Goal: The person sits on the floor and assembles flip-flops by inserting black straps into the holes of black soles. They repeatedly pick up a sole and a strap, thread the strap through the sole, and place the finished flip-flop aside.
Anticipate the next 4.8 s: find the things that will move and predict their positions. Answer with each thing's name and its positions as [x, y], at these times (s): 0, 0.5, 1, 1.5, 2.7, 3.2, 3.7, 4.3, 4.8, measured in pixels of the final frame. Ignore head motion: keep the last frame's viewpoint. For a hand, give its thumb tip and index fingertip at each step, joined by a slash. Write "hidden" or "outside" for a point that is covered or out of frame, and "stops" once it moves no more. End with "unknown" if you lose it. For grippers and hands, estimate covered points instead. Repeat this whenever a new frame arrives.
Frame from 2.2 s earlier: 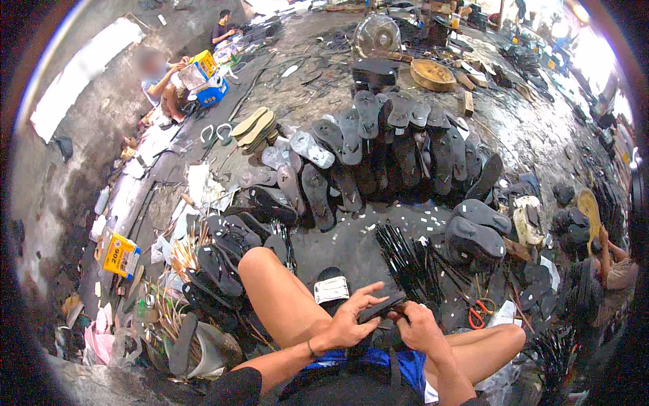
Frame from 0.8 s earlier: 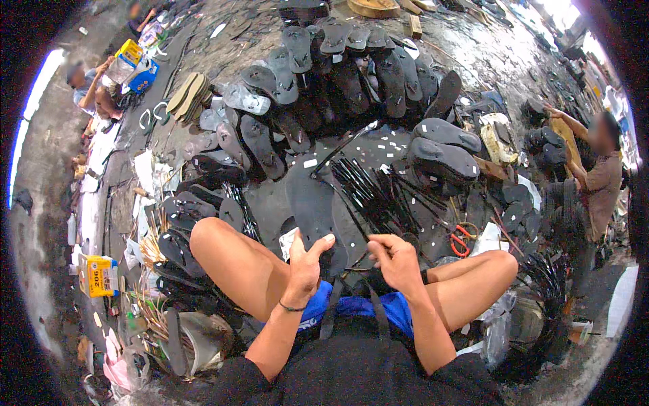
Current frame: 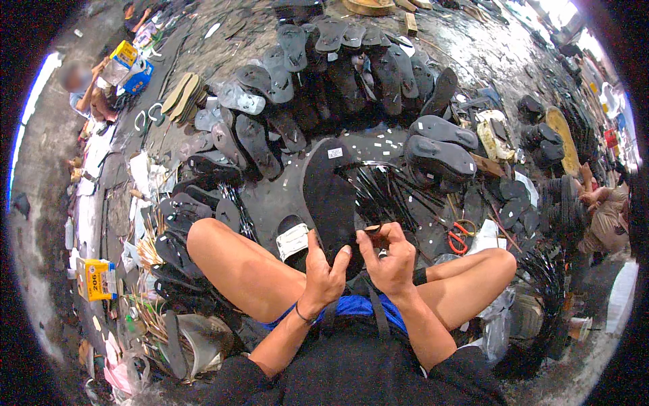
black flip-flop sole: [331, 203] [336, 201] [334, 203] [340, 207] [322, 222] [339, 274] [342, 277] stops
black flip-flop strap: [369, 227] [374, 221] [371, 224] [367, 227] [358, 247] [359, 265] [368, 266] [363, 277] [365, 273]
left hand: [345, 248]/[331, 224] [349, 250]/[336, 224] [346, 246]/[336, 225] [345, 244]/[337, 218] [288, 241]/[283, 222] [340, 277]/[336, 251] [345, 280]/[342, 250] [346, 282]/[344, 255] [346, 284]/[346, 256]
right hand: [358, 237]/[370, 235] [361, 237]/[366, 231] [358, 241]/[364, 239] [361, 233]/[361, 231] [432, 208]/[425, 199] [361, 266]/[363, 261] [361, 271]/[365, 265] stops

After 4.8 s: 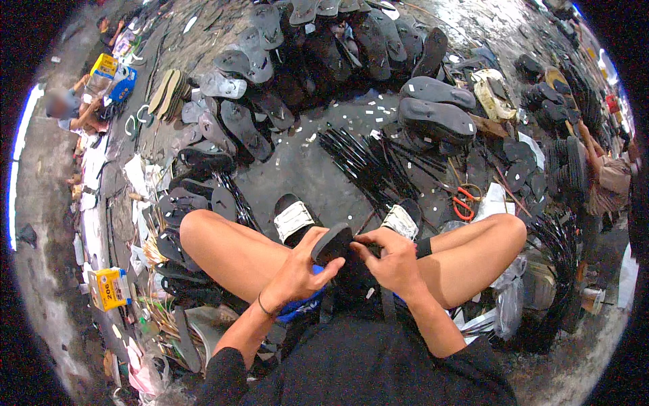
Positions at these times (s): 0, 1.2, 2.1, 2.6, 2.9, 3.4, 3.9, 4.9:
black flip-flop sole: [341, 258] [339, 215] [343, 189] [341, 184] [359, 230] [339, 171] [312, 151] [324, 160]
black flip-flop strap: [363, 249] [358, 195] [339, 155] [338, 157] [368, 206] [335, 145] [285, 150] [294, 158]
orange-handled scissors: [461, 199] [461, 199] [461, 199] [461, 199] [461, 199] [458, 193] [450, 185] [376, 226]
left hand: [343, 262]/[340, 233] [320, 225]/[303, 198] [349, 198]/[343, 184] [342, 193]/[339, 178] [362, 234]/[361, 220] [337, 177]/[335, 166] [307, 166]/[322, 154] [315, 177]/[327, 164]
right hand: [355, 249]/[362, 241] [389, 208]/[393, 191] [373, 190]/[374, 171] [369, 200]/[364, 189] [378, 179]/[378, 167] [452, 199]/[463, 189] [441, 189]/[454, 197] [355, 217]/[371, 221]

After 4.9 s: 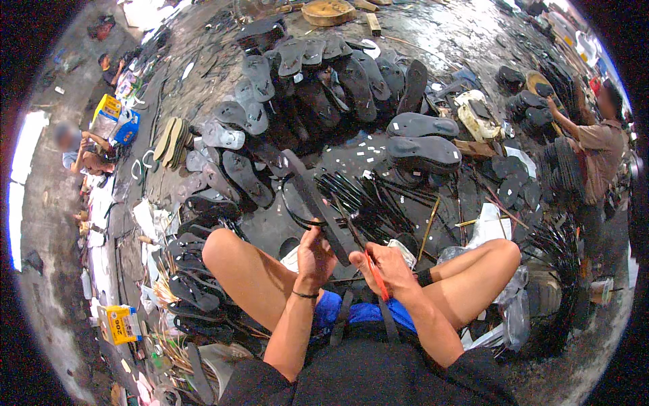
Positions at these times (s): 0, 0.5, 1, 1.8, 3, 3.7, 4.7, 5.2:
black flip-flop strap: [292, 206] [286, 209] [321, 201] hidden hidden hidden hidden hidden
orange-handled scissors: [369, 262] [359, 265] [425, 226] [446, 235] stops
black flip-flop sole: [424, 151] [424, 151] [424, 151] [424, 151] [325, 243] [319, 251] stops
black flip-flop strap: hidden hidden hidden hidden [368, 205] [346, 222] [364, 212] [343, 215]
left hand: [313, 222]/[322, 209] [313, 224]/[322, 209] [324, 218]/[323, 214] [186, 248]/[173, 252] [314, 232]/[289, 226] [334, 198]/[329, 185] [354, 202]/[345, 181] [308, 182]/[298, 167]
right hand: [350, 256]/[367, 257] [340, 265]/[360, 262] [419, 232]/[433, 223] [462, 165]/[458, 177] [366, 206]/[371, 203] [357, 218]/[353, 218] [381, 208]/[377, 203] [368, 237]/[367, 229]

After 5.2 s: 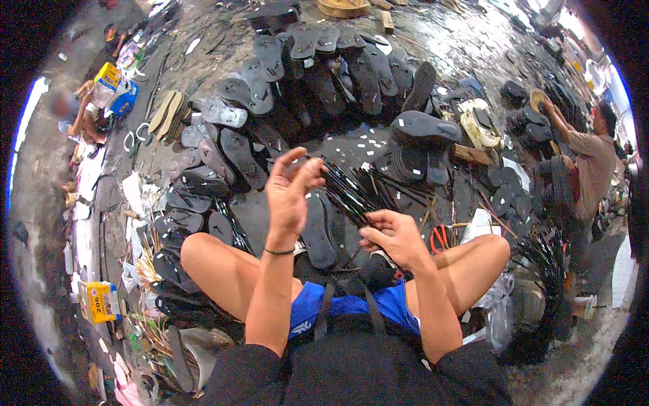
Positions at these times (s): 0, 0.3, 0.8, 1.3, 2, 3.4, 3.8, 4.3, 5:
black flip-flop sole: [318, 231] [318, 231] [318, 231] [319, 228] [323, 243] [362, 279] [334, 232] [310, 201] [310, 203]
black flip-flop strap: [345, 203] [342, 215] [341, 208] [348, 201] [346, 239] [381, 283] [356, 241] [357, 217] [344, 216]
left hand: [313, 165]/[304, 149] [312, 176]/[309, 164] [333, 189]/[332, 176] [318, 212]/[292, 197] [325, 251]/[322, 233] [354, 286]/[352, 275] [335, 270]/[317, 250] [324, 243]/[311, 223] [329, 245]/[315, 225]
right hand: [367, 227]/[366, 219] [374, 213]/[373, 203] [350, 215]/[350, 201] [349, 203]/[348, 196] [334, 238]/[339, 234] [370, 285]/[370, 272] [361, 223]/[363, 217] [344, 234]/[346, 231] [340, 240]/[342, 234]

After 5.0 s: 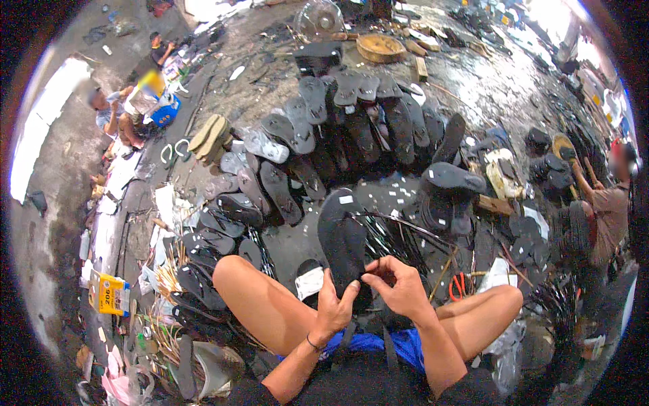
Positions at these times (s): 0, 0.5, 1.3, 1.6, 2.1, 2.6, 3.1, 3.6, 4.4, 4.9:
black flip-flop sole: [343, 244] [359, 252] [338, 304] [341, 307] [347, 307] [381, 292] [370, 291] [345, 261] [333, 275] [217, 236]
black flip-flop strap: [373, 259] [385, 250] [359, 297] [367, 308] [364, 304] [388, 266] [375, 265] [339, 235] [328, 247] hidden
left hand: [356, 284]/[345, 264] [358, 283]/[344, 262] [341, 308]/[337, 290] [345, 314]/[341, 287] [346, 309]/[347, 293] [349, 321]/[359, 307] [367, 305]/[361, 284] [345, 261]/[335, 249] [333, 288]/[311, 260] [221, 231]/[202, 226]
right hand: [367, 280]/[369, 275] [377, 273]/[376, 268] [359, 302]/[360, 296] [359, 304]/[363, 301] [357, 298]/[366, 294] [409, 257]/[409, 247] [390, 252]/[387, 238] [366, 267]/[358, 262] [405, 254]/[410, 249] [412, 237]/[418, 234]

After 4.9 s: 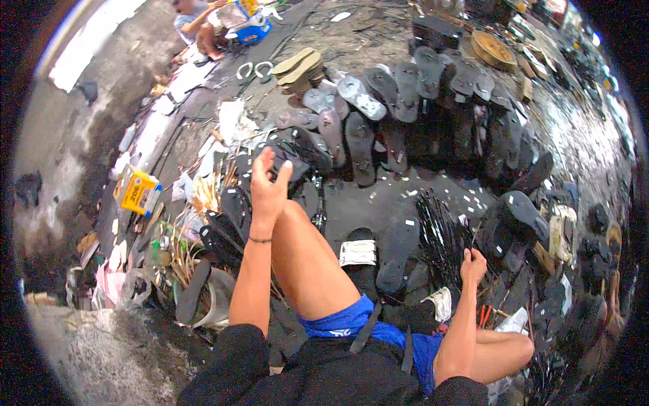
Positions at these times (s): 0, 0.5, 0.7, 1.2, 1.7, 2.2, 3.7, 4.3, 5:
black flip-flop sole: [398, 249] [398, 249] [398, 249] [398, 249] [398, 249] [398, 249] [412, 282] [416, 277] [423, 238]
black flip-flop strap: [469, 244] [418, 258] [410, 268] [420, 271] [432, 260] [440, 249] [424, 286] [433, 278] [446, 269]
left hand: [291, 166]/[271, 154] [425, 195]/[424, 181] [411, 201]/[406, 177] [415, 226]/[415, 216] [433, 248]/[434, 237] [424, 219]/[421, 211] [404, 291]/[414, 276] [404, 294]/[401, 273] [410, 280]/[408, 254]
right hand: [466, 249]/[471, 249] [434, 281]/[434, 274] [459, 283]/[463, 273] [425, 297]/[421, 287] [432, 262]/[434, 254] [450, 250]/[450, 245] [420, 292]/[420, 286] [435, 281]/[440, 279] [430, 281]/[431, 278]

